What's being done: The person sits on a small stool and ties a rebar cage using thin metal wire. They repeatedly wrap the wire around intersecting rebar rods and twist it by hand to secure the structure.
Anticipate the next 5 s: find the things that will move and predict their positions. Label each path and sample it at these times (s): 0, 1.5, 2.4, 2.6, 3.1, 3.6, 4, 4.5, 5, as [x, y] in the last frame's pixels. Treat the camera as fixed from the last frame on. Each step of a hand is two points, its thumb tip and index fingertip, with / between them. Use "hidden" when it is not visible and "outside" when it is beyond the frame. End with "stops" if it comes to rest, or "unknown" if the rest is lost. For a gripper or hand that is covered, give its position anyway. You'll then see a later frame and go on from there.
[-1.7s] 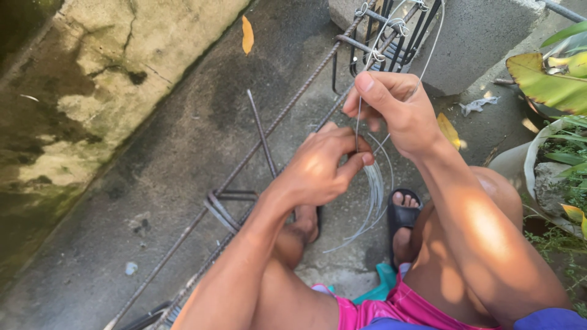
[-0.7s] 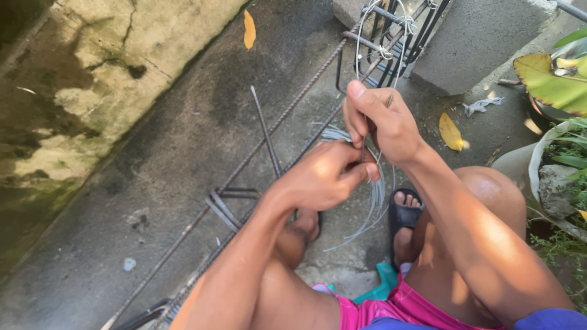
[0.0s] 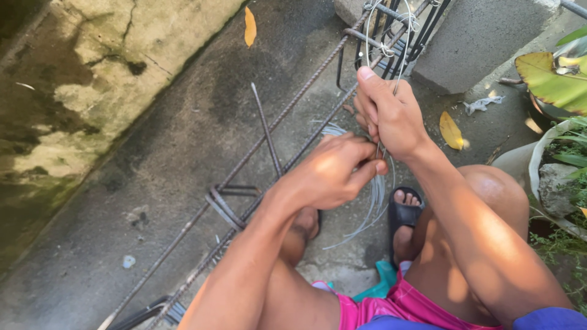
thin silver tie wire strand: [374, 103] [425, 116] [394, 126] [390, 126] [402, 141] [407, 145] [399, 127] [412, 124] [402, 110]
left hand: [382, 166]/[367, 173] [391, 189]/[368, 197] [395, 153]/[385, 176] [386, 146]/[394, 160] [396, 160]/[394, 184] [404, 162]/[398, 192] [393, 144]/[396, 166] [404, 147]/[404, 173] [393, 137]/[397, 159]
right hand: [362, 69]/[376, 123] [467, 21]/[453, 75] [398, 42]/[392, 98] [404, 39]/[388, 95] [416, 46]/[419, 100] [442, 29]/[426, 93] [458, 18]/[421, 78] [476, 46]/[435, 47] [445, 41]/[416, 44]

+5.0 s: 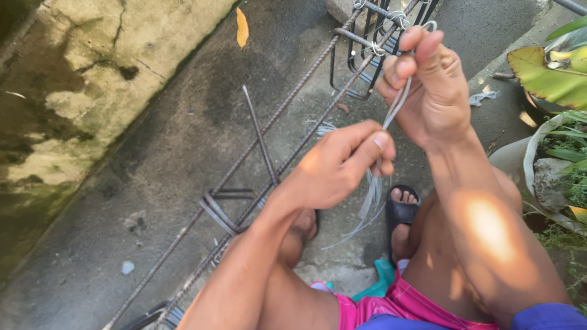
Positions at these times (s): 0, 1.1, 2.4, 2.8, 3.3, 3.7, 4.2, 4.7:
thin silver tie wire strand: [393, 112] [389, 97] [393, 61] [384, 79] [383, 73] [410, 72] [431, 78] [425, 57]
left hand: [384, 139]/[389, 161] [388, 121]/[380, 119] [362, 112]/[363, 97] [369, 120]/[376, 112] [361, 114]/[353, 131] [353, 131]/[361, 116] [365, 132]/[371, 143] [349, 126]/[353, 125]
right hand: [434, 41]/[405, 44] [461, 20]/[441, 27] [405, 43]/[396, 37] [408, 47]/[400, 35] [411, 38]/[402, 20] [474, 12]/[455, 15] [513, 30]/[517, 17] [458, 15]/[442, 5]

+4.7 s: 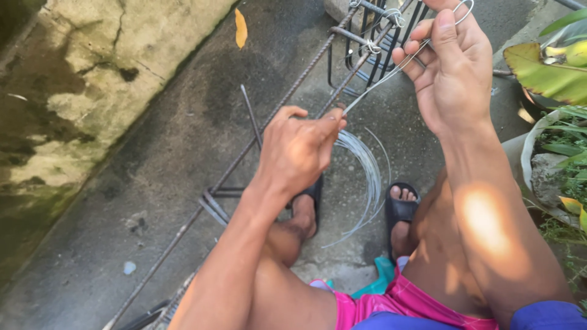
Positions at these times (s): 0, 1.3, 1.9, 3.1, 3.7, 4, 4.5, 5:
thin silver tie wire strand: [413, 56] [411, 55] [369, 104] [323, 107] [403, 34] [444, 11] [443, 6] [435, 10]
rebar hook tool with looped handle: [259, 139] [259, 139] [259, 139] [259, 139] [267, 152] [308, 108] [358, 96] [366, 111]
left hand: [339, 125]/[344, 124] [343, 123]/[348, 122] [313, 131]/[314, 139] [302, 129]/[286, 95] [264, 147]/[270, 148] [322, 115]/[308, 105] [363, 106]/[364, 91] [374, 116]/[378, 111]
right hand: [443, 15]/[428, 5] [420, 23]/[435, 2] [376, 81]/[363, 56] [342, 115]/[330, 110] [397, 46]/[387, 39] [435, 19]/[424, 11] [431, 17]/[421, 9] [423, 21]/[413, 14]

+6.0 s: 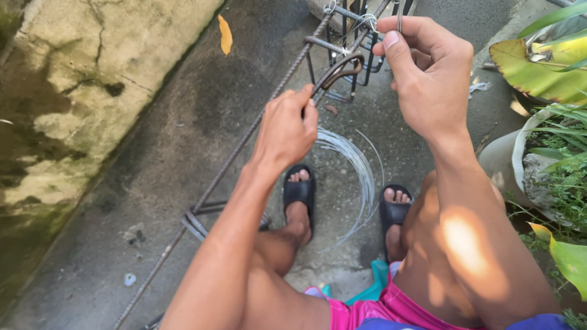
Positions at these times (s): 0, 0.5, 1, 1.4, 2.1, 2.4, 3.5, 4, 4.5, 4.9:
thin silver tie wire strand: [400, 23] [399, 22] [401, 22] [404, 17] [395, 23] [397, 24] [400, 24] [397, 28] [397, 27] [389, 35]
rebar hook tool with looped handle: [307, 99] [306, 105] [319, 99] [314, 100] [286, 101] [271, 62] [277, 96] [270, 90] [288, 74] [279, 85]
left hand: [309, 104]/[315, 91] [313, 100]/[312, 117] [327, 106]/[327, 111] [321, 97]/[323, 99] [288, 88]/[292, 94] [277, 72]/[273, 58] [279, 92]/[287, 82] [271, 80]/[282, 84] [294, 88]/[288, 84] [285, 90]/[283, 83]
right hand: [388, 35]/[378, 26] [387, 35]/[378, 26] [390, 33]/[380, 25] [391, 29]/[382, 20] [385, 35]/[374, 29] [386, 36]/[376, 31] [388, 36]/[378, 31] [386, 38]/[376, 32] [386, 35]/[376, 33] [378, 43]/[369, 41]

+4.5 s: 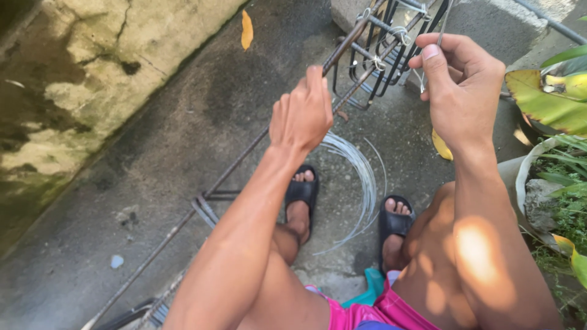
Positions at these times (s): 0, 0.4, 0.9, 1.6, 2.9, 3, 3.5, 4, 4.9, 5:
thin silver tie wire strand: [439, 39] [430, 46] [365, 125] [393, 152] [416, 69] [401, 67] [369, 82] [391, 26] [406, 2] [404, 3]
rebar hook tool with looped handle: [323, 72] [313, 81] [328, 144] [324, 134] [402, 73] [392, 60] [364, 51] [297, 60] [288, 53] [293, 85]
left hand: [325, 86]/[320, 82] [317, 87]/[314, 81] [326, 106]/[339, 117] [321, 94]/[337, 123] [365, 116]/[362, 95] [364, 106]/[365, 93] [328, 98]/[330, 117] [299, 110]/[302, 77] [295, 50]/[288, 39] [317, 67]/[316, 67]
right hand: [429, 46]/[418, 43] [419, 53]/[409, 50] [333, 124]/[321, 93] [331, 133]/[325, 121] [400, 84]/[389, 71] [402, 79]/[399, 72] [356, 103]/[349, 104] [400, 13]/[387, 14] outside outside

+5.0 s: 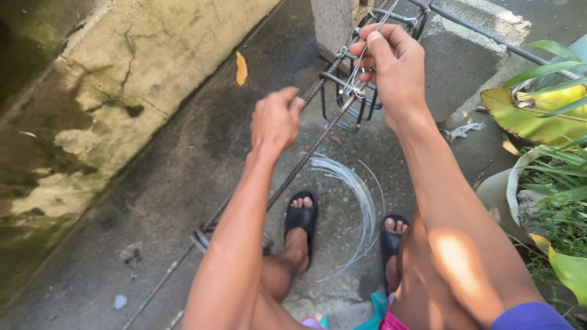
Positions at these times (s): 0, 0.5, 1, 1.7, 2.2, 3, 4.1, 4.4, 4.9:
thin silver tie wire strand: [367, 46] [372, 48] [369, 51] [370, 51] [375, 43] [389, 36] [380, 47] [376, 52] [374, 53]
rebar hook tool with looped handle: [280, 119] [295, 98] [293, 127] [272, 126] [298, 83] [303, 79] [251, 104] [248, 108] [276, 89]
left hand: [300, 102]/[300, 102] [291, 132]/[282, 117] [293, 147]/[282, 151] [277, 132]/[275, 137] [316, 97]/[294, 88] [317, 88]/[300, 85] [265, 103]/[252, 102] [249, 102]/[260, 114] [233, 103]/[283, 110]
right hand: [372, 37]/[361, 38] [379, 36]/[371, 39] [376, 39]/[368, 40] [377, 38]/[368, 40] [383, 32]/[372, 33] [400, 20]/[385, 23] [387, 29]/[378, 41] [386, 33]/[372, 39] [382, 35]/[370, 41]

